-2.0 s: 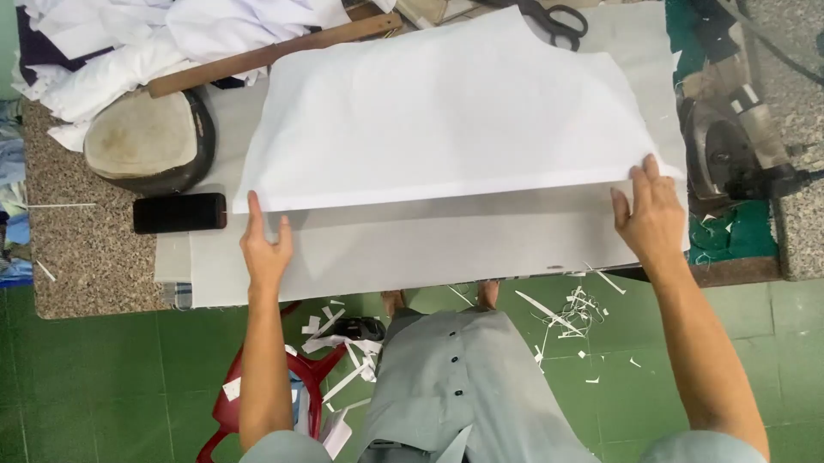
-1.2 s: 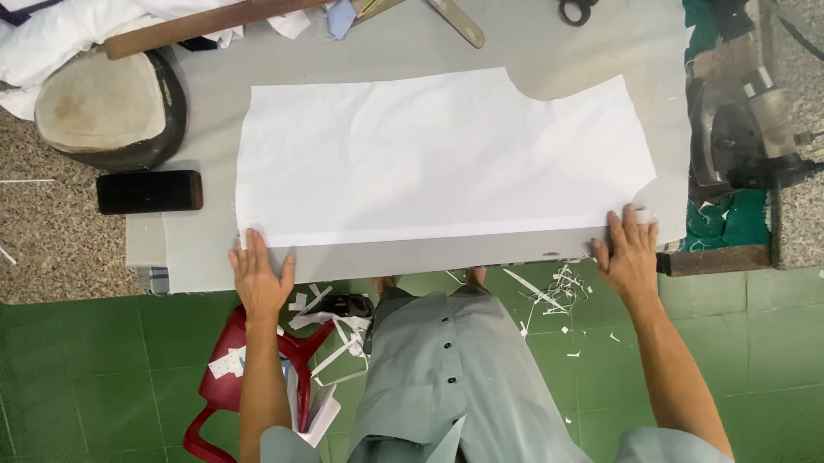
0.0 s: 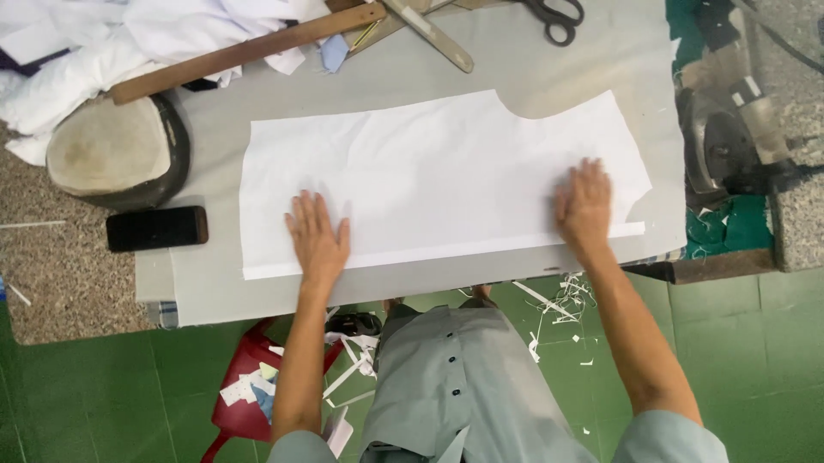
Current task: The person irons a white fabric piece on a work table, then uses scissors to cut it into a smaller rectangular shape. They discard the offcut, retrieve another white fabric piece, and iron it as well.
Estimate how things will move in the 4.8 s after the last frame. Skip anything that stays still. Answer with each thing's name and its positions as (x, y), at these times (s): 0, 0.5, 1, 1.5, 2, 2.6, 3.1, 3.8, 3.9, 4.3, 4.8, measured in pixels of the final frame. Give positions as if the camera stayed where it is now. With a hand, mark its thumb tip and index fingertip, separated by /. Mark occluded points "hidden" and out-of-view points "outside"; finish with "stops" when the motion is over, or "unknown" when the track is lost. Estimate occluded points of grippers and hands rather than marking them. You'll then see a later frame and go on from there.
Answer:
white fabric shirt panel: (438, 186) (421, 171) stops
steam iron: (731, 141) (731, 141) (731, 138) (733, 154) (456, 243) (304, 256) (301, 254) (317, 260) (316, 261) (292, 266) (248, 271)
black rectangular block: (157, 228) (157, 228) (157, 228) (157, 228) (157, 228) (157, 228) (185, 235) (400, 299) (433, 282) (447, 238) (378, 249)
left hand: (347, 221)/(320, 194) (397, 220)/(374, 190) (658, 241)/(636, 201) (558, 215)/(528, 184) (381, 222)/(353, 200) (191, 241)/(169, 230) (206, 241)/(164, 219) (420, 309)/(391, 292) (456, 291)/(430, 266) (466, 239)/(451, 213) (395, 263)/(385, 231)
right hand: (559, 191)/(573, 168) (699, 204)/(729, 194) (753, 164)/(767, 143) (734, 141)/(745, 122) (449, 265)/(444, 232) (288, 274)/(299, 247) (282, 274)/(293, 244) (287, 276)/(290, 246) (286, 278)/(291, 248) (266, 281)/(282, 256) (220, 288)/(232, 260)

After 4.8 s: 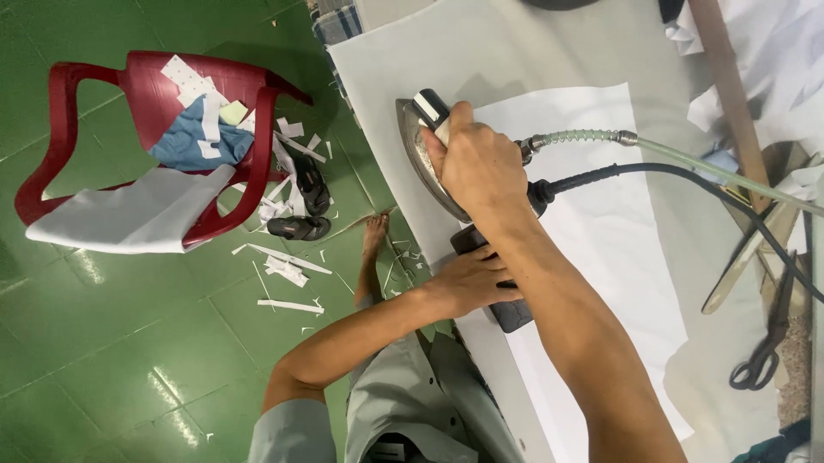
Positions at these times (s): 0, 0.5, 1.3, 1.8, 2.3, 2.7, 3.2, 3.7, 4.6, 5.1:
steam iron: (448, 154) (448, 156) (430, 123) (418, 104) (405, 84) (404, 54) (589, 189) (561, 380) outside (604, 400)
black rectangular block: (493, 279) (493, 276) (493, 274) (495, 276) (494, 272) (484, 256) (446, 129) (488, 222) (572, 446) (512, 221)
left hand: (486, 305)/(527, 292) (496, 328)/(532, 285) (490, 326)/(530, 281) (491, 328)/(532, 280) (488, 292)/(523, 284) (488, 274)/(517, 273) (452, 160)/(467, 116) (466, 233)/(508, 218) (534, 444)/(570, 452) (502, 220)/(521, 187)
right hand: (427, 133)/(460, 131) (427, 131)/(459, 129) (405, 98)/(443, 91) (393, 78)/(433, 72) (379, 59)/(421, 43) (372, 30)/(420, 14) (558, 176)/(606, 166) (530, 363)/(559, 358) outside (588, 387)/(604, 373)

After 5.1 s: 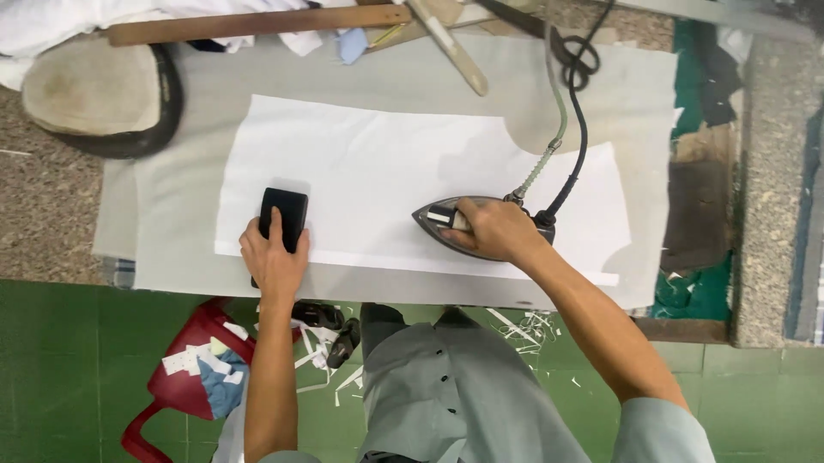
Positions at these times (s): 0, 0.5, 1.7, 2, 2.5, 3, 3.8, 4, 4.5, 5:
steam iron: (476, 226) (280, 186) (244, 93) (248, 100) (345, 165) (469, 179) (541, 157) (535, 158) (372, 149) (246, 101)
black rectangular block: (279, 234) (205, 237) (232, 212) (239, 215) (246, 150) (257, 150) (265, 145) (265, 145) (240, 193) (220, 192)
pale flat wooden stick: (448, 42) (448, 42) (448, 42) (448, 42) (448, 42) (448, 42) (450, 15) stops
left hand: (303, 230)/(277, 209) (244, 251)/(225, 222) (274, 243)/(272, 198) (274, 239)/(277, 207) (283, 162)/(266, 130) (283, 160)/(267, 126) (487, 83)/(486, 49) (375, 119)/(351, 78) (278, 194)/(254, 166) (272, 193)/(239, 167)
right hand: (449, 237)/(462, 212) (249, 202)/(263, 183) (220, 105)/(238, 81) (216, 100)/(241, 79) (328, 141)/(355, 151) (462, 153)/(485, 168) (525, 141)/(548, 150) (520, 147)/(543, 147) (343, 150)/(365, 133) (213, 100)/(229, 79)

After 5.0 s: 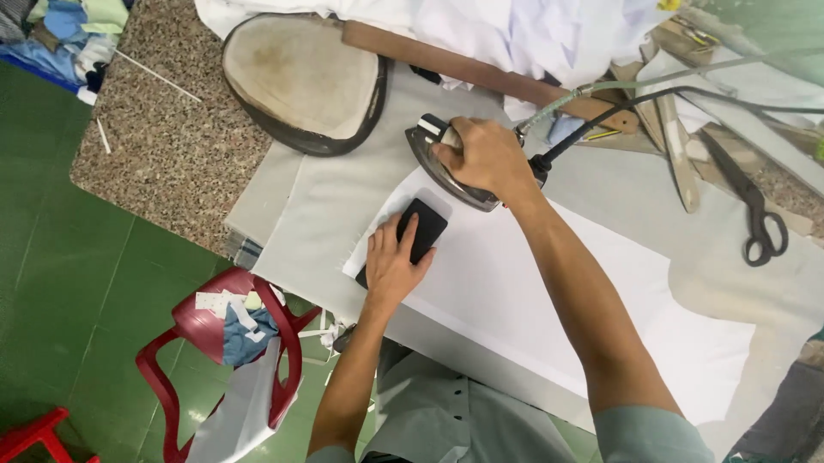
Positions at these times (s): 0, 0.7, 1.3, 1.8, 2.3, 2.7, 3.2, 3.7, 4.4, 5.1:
steam iron: (463, 161) (457, 155) (591, 247) (696, 342) (764, 388) (781, 385) (655, 373) (478, 317) (434, 211) (447, 141)
black rectangular block: (403, 243) (403, 242) (493, 201) (550, 229) (623, 300) (670, 300) (411, 209) (282, 234) (375, 267) (397, 234)
left hand: (433, 246)/(418, 214) (425, 256)/(403, 225) (478, 221)/(509, 191) (515, 240)/(560, 210) (579, 304)/(625, 285) (626, 307)/(662, 283) (413, 217)/(400, 182) (305, 233)/(276, 210) (391, 284)/(399, 257) (424, 265)/(423, 232)
right hand: (437, 150)/(452, 129) (428, 150)/(443, 124) (588, 223)/(606, 232) (704, 315)/(712, 332) (780, 364)/(785, 378) (796, 363)/(803, 373) (631, 366)/(648, 348) (449, 329)/(467, 301) (405, 208)/(438, 189) (423, 133)/(448, 122)

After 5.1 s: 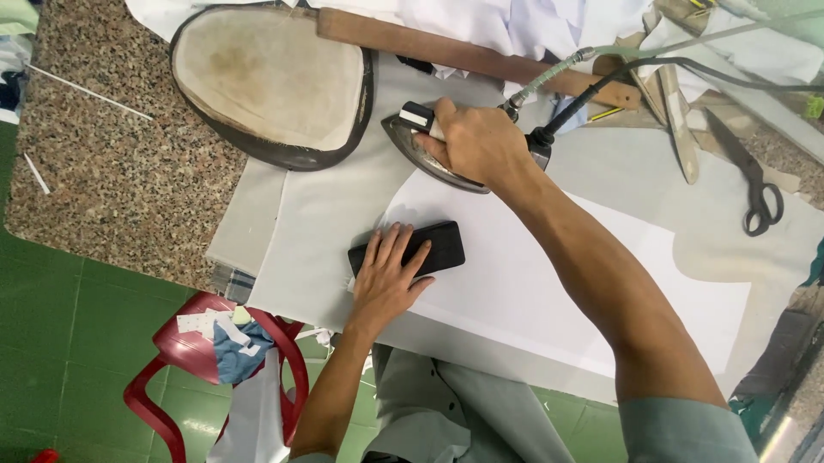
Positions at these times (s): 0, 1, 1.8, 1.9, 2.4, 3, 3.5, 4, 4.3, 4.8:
steam iron: (451, 145) (584, 251) (761, 348) (780, 347) (801, 364) (688, 407) (738, 435) (793, 446) outside (810, 378)
black rectangular block: (407, 252) (449, 208) (519, 249) (556, 270) (556, 311) (528, 327) (623, 377) (678, 392) (711, 390) (588, 309)
left hand: (436, 277)/(432, 242) (464, 222)/(469, 189) (522, 265)/(544, 239) (556, 287)/(582, 262) (551, 333)/(579, 299) (522, 351)/(551, 314) (610, 395)/(640, 364) (664, 407)/(693, 379) (694, 402)/(725, 380) (598, 317)/(599, 291)
right hand: (424, 140)/(449, 123) (580, 219)/(601, 231) (788, 323)/(791, 336) (805, 324)/(807, 335) (780, 354)/(801, 350) (664, 419)/(678, 400) (723, 439)/(736, 419) (789, 452)/(797, 429) outside (786, 412)/outside

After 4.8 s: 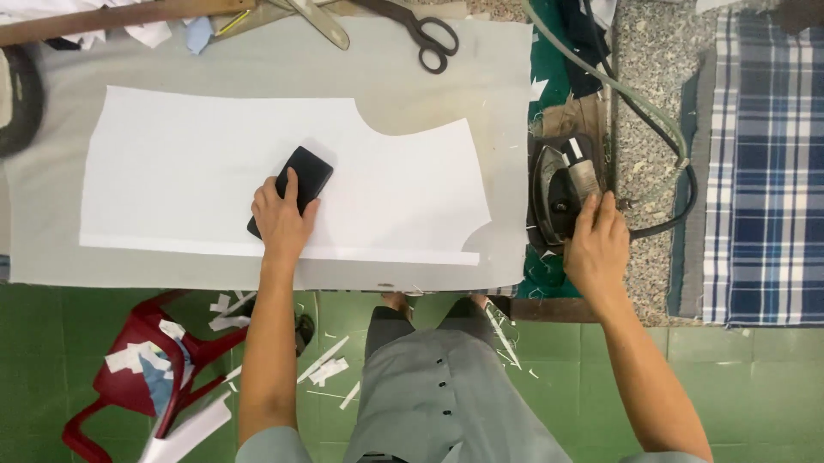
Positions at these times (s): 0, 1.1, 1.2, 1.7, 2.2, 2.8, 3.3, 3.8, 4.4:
white fabric shirt panel: (283, 177) (283, 177) (283, 177) (283, 177) (300, 185) (328, 179) stops
steam iron: (566, 190) (543, 205) stops
black rectangular block: (291, 194) (297, 176) (265, 172) (33, 197) outside stops
large black scissors: (409, 21) (415, 25) (413, 21) (268, 116) (213, 191) (318, 243) (305, 286) (278, 313) (259, 295)
left hand: (314, 201)/(292, 172) (322, 187)/(309, 154) (292, 181)/(273, 147) (60, 201)/(20, 177) (114, 233)/(104, 239) (240, 220)/(236, 220) (261, 256)/(245, 217) (248, 255)/(232, 223) (259, 243)/(255, 238)
right hand: (570, 240)/(595, 197) (447, 66)/(431, 30) (449, 78)/(434, 30) (274, 155)/(290, 146) (211, 226)/(242, 221) (313, 278)/(324, 279) (297, 326)/(312, 325) (277, 359)/(297, 371) (248, 336)/(266, 334)

